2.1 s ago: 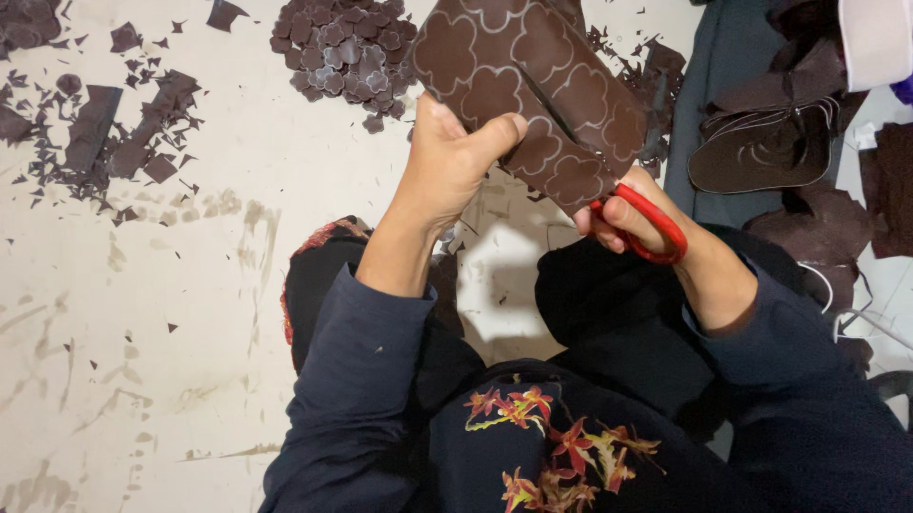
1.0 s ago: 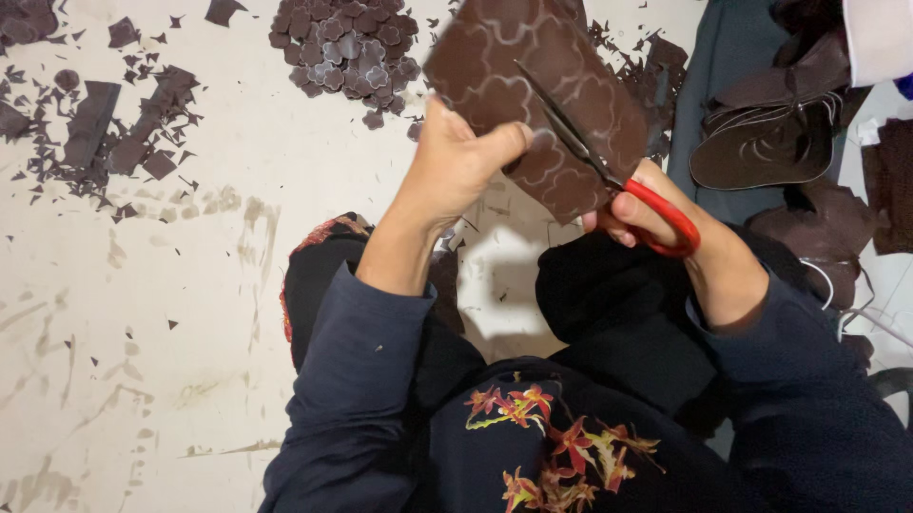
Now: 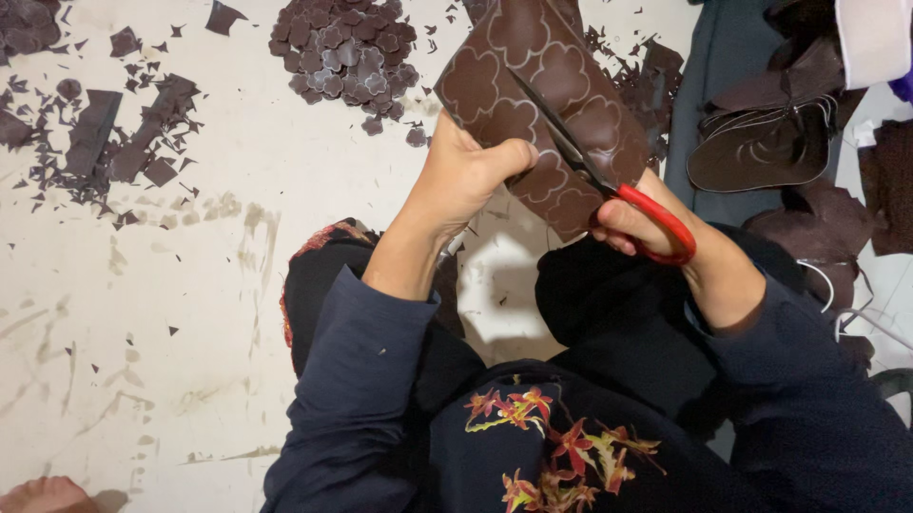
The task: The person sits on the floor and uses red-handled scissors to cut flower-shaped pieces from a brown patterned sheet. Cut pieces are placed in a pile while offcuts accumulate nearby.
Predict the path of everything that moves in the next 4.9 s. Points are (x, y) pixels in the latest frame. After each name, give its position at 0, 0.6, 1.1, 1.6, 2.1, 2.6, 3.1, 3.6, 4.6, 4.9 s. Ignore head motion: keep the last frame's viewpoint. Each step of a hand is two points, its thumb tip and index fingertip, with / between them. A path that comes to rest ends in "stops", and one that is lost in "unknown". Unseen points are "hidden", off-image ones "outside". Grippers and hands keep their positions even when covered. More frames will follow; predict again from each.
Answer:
brown flower-patterned sheet: (545, 108) (549, 116) (558, 115) (567, 117) (559, 106) (568, 108) (572, 114) (573, 118) (581, 119) (582, 118)
left hand: (528, 148)/(528, 94) (533, 127)/(538, 71) (530, 132)/(534, 75) (530, 149)/(550, 90) (524, 125)/(538, 75) (521, 141)/(540, 88) (529, 158)/(555, 105) (526, 167)/(551, 106) (532, 169)/(554, 114) (531, 164)/(560, 100)
right hand: (610, 210)/(592, 215) (608, 209)/(595, 223) (604, 220)/(600, 233) (621, 219)/(585, 225) (599, 218)/(584, 225) (603, 235)/(601, 230) (610, 233)/(579, 209) (622, 238)/(584, 215) (624, 218)/(592, 246) (618, 213)/(602, 248)

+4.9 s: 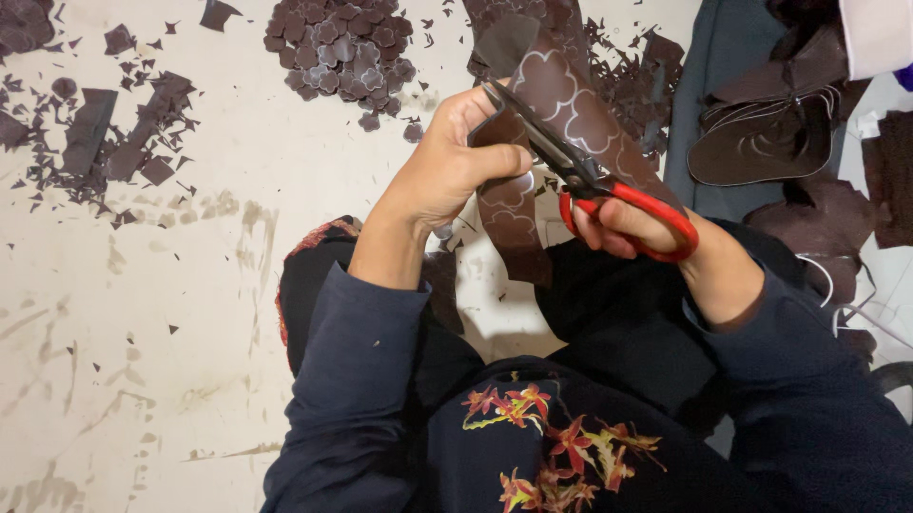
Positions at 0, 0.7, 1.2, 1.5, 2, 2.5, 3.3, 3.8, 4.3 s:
large red-handled scissors: (585, 178) (611, 133) (659, 99) (642, 116) (627, 134) (612, 169) (590, 210) stops
brown flower-patterned sheet: (573, 114) (566, 151) stops
narrow brown flower-patterned strip: hidden (515, 123) (558, 143) (574, 157) (486, 96) (475, 115) (496, 145) (493, 154) (493, 152)
left hand: (527, 161)/(556, 95) (495, 77)/(491, 55) (512, 127)/(508, 54) (567, 174)/(568, 135) (493, 99)/(486, 43) (482, 127)/(490, 67) (509, 157)/(530, 101) (512, 167)/(531, 109) (512, 167)/(527, 106)
right hand: (615, 209)/(600, 244) (576, 171)/(585, 151) (610, 139)/(622, 123) (597, 147)/(604, 132) (604, 174)/(590, 159) (607, 229)/(599, 198) (588, 259)/(583, 238) (602, 261)/(609, 254) (595, 248)/(608, 255)

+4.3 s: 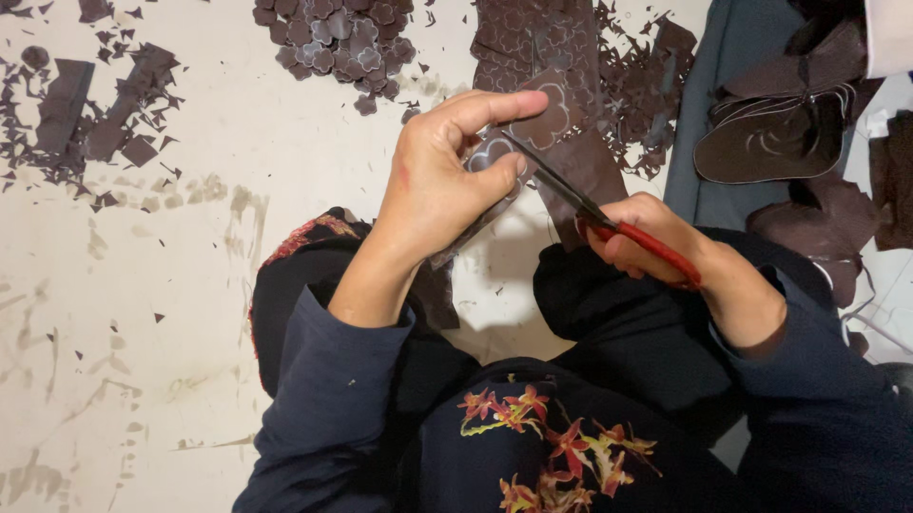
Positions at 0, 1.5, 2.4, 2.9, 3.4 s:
large red-handled scissors: (593, 214) (589, 209) (600, 93) (654, 5) (679, 22)
narrow brown flower-patterned strip: (499, 150) (502, 155) (479, 53) (547, 83) (573, 63)
left hand: (520, 166)/(539, 101) (519, 167)/(551, 108) (489, 42)/outside (537, 68)/(570, 26) (589, 44)/(582, 46)
right hand: (599, 250)/(611, 256) (589, 239)/(604, 250) (585, 124)/(603, 154) (600, 34)/(596, 37) (612, 45)/(605, 53)

